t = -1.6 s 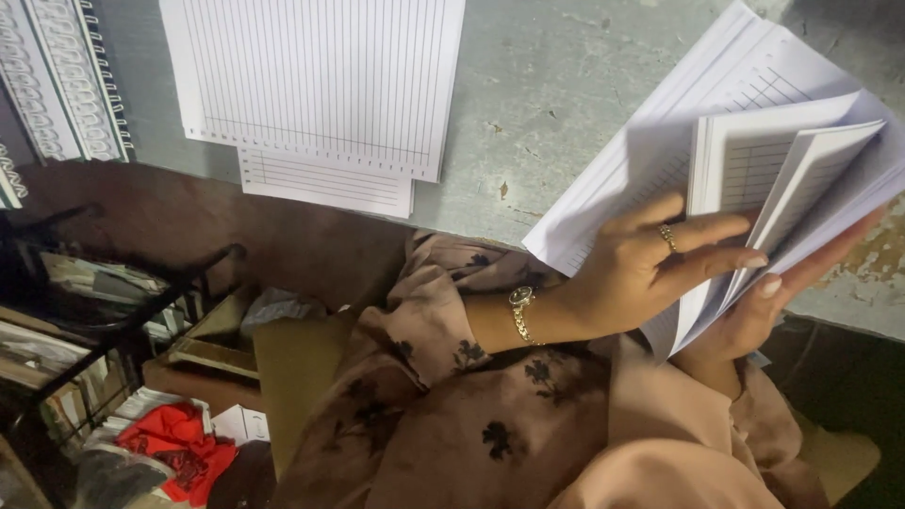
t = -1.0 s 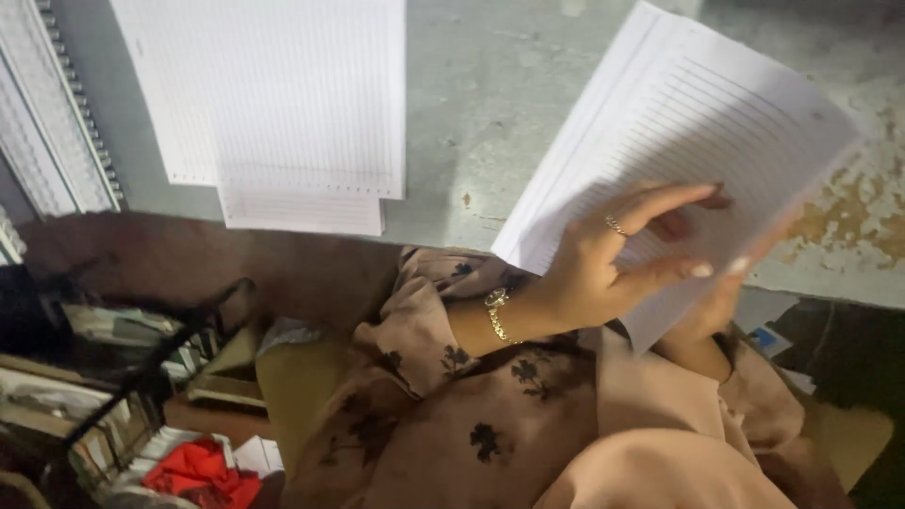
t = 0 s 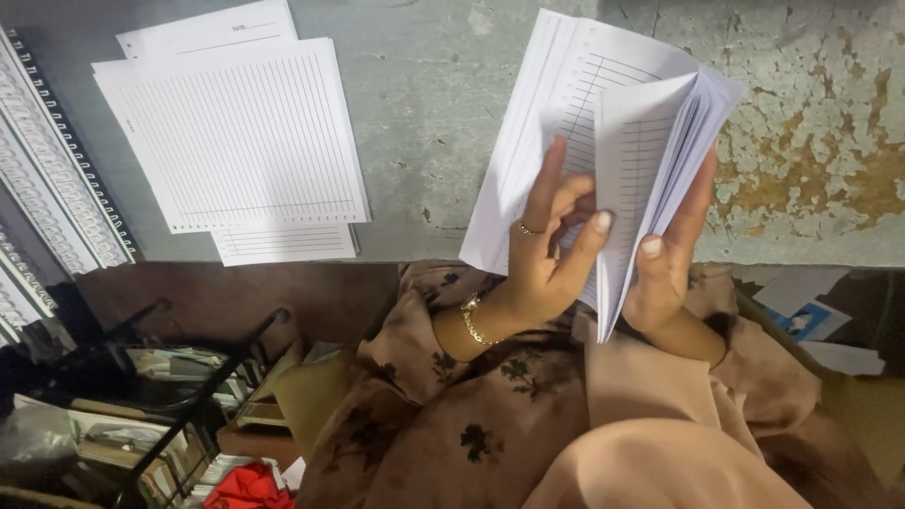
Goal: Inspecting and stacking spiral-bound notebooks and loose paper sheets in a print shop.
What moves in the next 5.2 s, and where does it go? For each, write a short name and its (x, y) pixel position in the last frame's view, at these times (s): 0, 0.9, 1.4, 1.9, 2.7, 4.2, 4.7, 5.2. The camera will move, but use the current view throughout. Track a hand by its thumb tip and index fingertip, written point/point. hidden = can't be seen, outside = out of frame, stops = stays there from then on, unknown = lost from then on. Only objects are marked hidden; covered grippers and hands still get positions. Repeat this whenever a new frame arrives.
left hand: (604, 218)/(556, 144) (609, 229)/(609, 183) (596, 225)/(617, 192) (628, 235)/(621, 189) (620, 230)/(621, 193) (612, 228)/(615, 194) (623, 233)/(619, 192) (615, 224)/(617, 188)
right hand: (651, 239)/(709, 153) (628, 232)/(701, 150) stops

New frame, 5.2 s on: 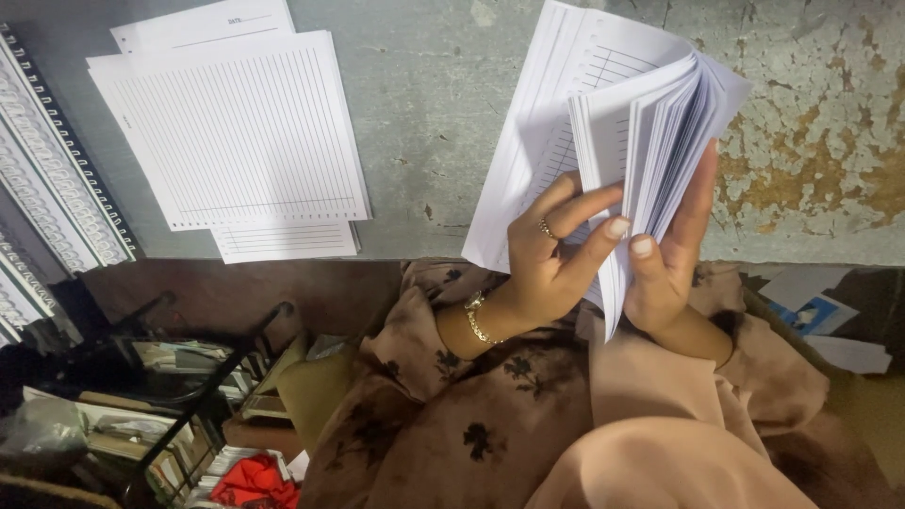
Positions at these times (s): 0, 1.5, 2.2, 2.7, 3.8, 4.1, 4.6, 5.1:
bundle of lined punched sheets: (645, 156) (643, 156) (643, 155) (641, 155) (641, 155) (638, 155) (636, 155) (655, 185)
left hand: (621, 223)/(624, 186) (608, 219)/(622, 191) (625, 222)/(629, 186) (627, 225)/(631, 183) (627, 222)/(630, 185) (605, 219)/(619, 190) (628, 224)/(626, 186) (602, 212)/(603, 190)
right hand: (631, 235)/(710, 151) (626, 236)/(707, 151) (627, 234)/(706, 149) (625, 235)/(702, 154) (626, 237)/(702, 150) (624, 237)/(701, 151) (625, 237)/(700, 155) (717, 237)/(868, 199)

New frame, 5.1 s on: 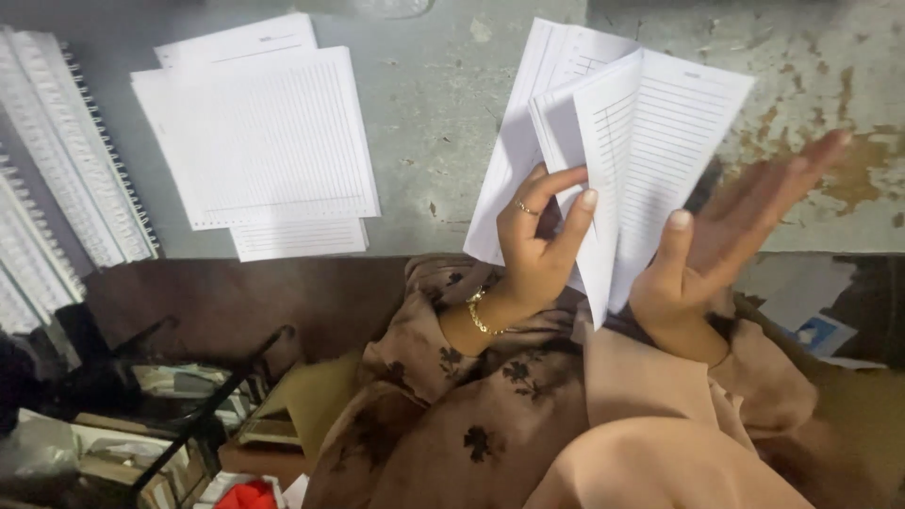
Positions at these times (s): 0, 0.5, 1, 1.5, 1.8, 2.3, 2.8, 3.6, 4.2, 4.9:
bundle of lined punched sheets: (633, 170) (637, 191) (668, 226) outside outside outside (417, 189) (251, 169) (255, 168) (257, 195)
left hand: (589, 195)/(588, 176) (578, 210)/(592, 161) (591, 240)/(536, 152) (795, 271)/(831, 217) (764, 240)/(812, 200) (766, 243)/(785, 233) (277, 310)/(301, 286) (226, 228)/(191, 199) (244, 220)/(212, 192) (218, 262)/(241, 260)
right hand: (688, 210)/(804, 162) (648, 203)/(666, 165) (687, 245)/(710, 207) outside outside outside (486, 226)/(511, 177) (313, 164)/(340, 123) (307, 169)/(330, 131) (598, 329)/(597, 320)

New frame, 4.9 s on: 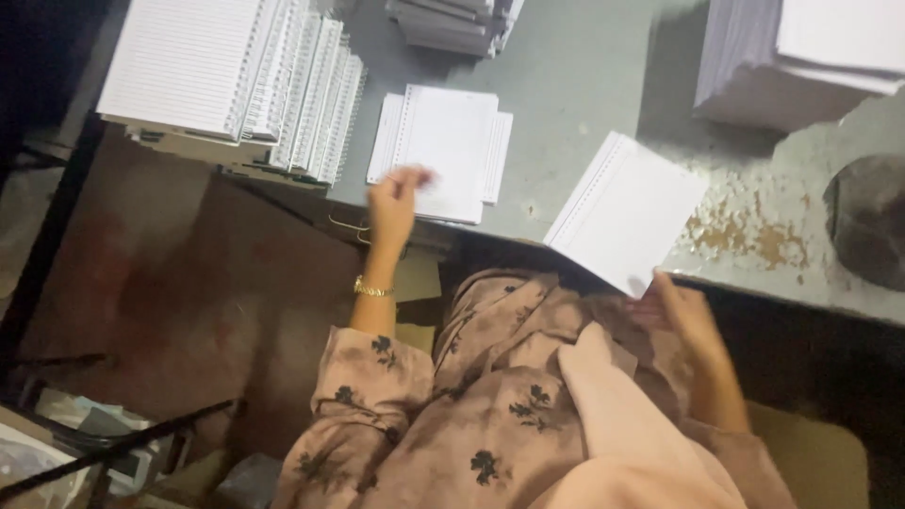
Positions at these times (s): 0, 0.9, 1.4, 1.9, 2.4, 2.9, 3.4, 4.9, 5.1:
bundle of lined punched sheets: (626, 213) (608, 272) (647, 242) (643, 216) (653, 221) (649, 221) (636, 211) stops
left hand: (420, 171)/(431, 177) (577, 266)/(573, 258) (576, 242)/(561, 228) (573, 219)/(566, 203) (580, 217)/(577, 197) (581, 214)/(584, 200) (566, 209)/(571, 198) (600, 229)/(601, 221) (594, 225)/(599, 220)
right hand: (642, 271)/(631, 296) (656, 308)/(648, 305) (668, 293)/(681, 278) (676, 240)/(681, 227) (678, 240)/(718, 212) (685, 235)/(703, 221) (671, 236)/(685, 218) (646, 268)/(660, 247) (650, 268)/(663, 245)

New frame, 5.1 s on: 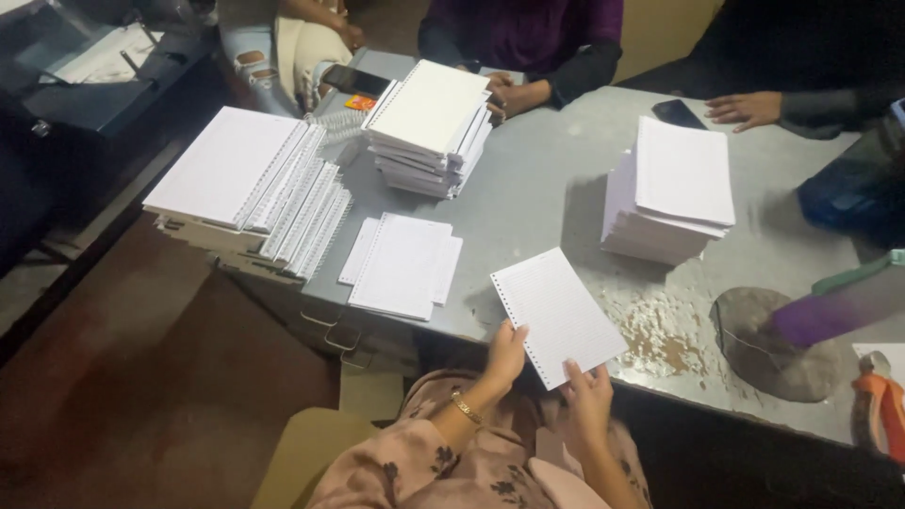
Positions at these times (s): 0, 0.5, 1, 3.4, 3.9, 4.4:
bundle of lined punched sheets: (557, 317) (553, 326) (556, 318) (480, 263) (484, 262) (499, 281)
left hand: (524, 326)/(529, 323) (521, 319)/(524, 317) (520, 312)/(527, 306) (422, 273)/(431, 266) (435, 286)/(434, 276) (441, 316)/(435, 294)
right hand: (569, 363)/(581, 345) (592, 326)/(601, 314) (591, 322)/(605, 312) unknown

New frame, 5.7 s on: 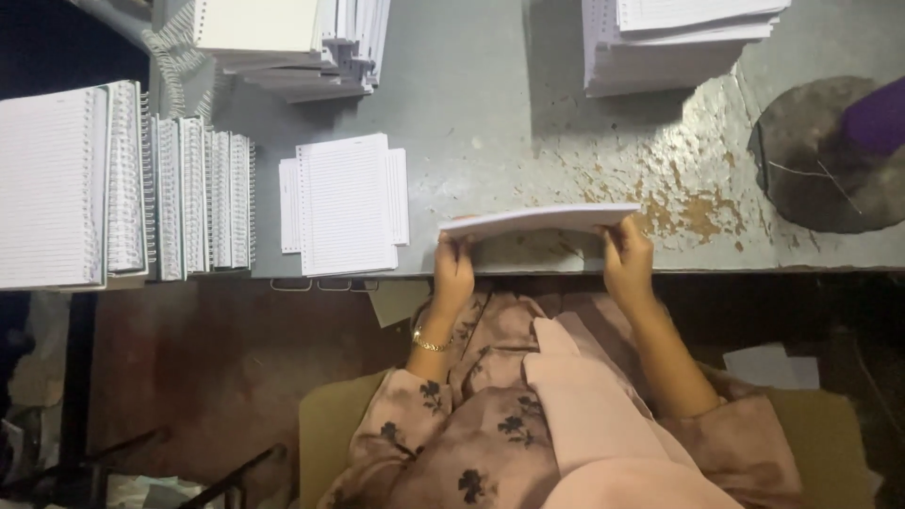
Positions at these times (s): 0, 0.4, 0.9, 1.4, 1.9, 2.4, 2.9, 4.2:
bundle of lined punched sheets: (539, 222) (540, 224) (542, 215) (532, 192) (544, 207) (524, 291) (532, 252) (524, 251)
left hand: (468, 236)/(473, 230) (468, 239)/(471, 232) (467, 228)/(470, 214) (484, 242)/(482, 228) (491, 260)/(499, 255) (422, 276)/(490, 244) (483, 248)/(494, 246) (485, 258)/(476, 265)
right hand: (611, 237)/(607, 227) (607, 233)/(602, 222) (606, 226)/(607, 202) (578, 232)/(595, 208) (569, 233)/(592, 204) (589, 300)/(589, 252) (574, 253)/(584, 222) (562, 259)/(571, 260)

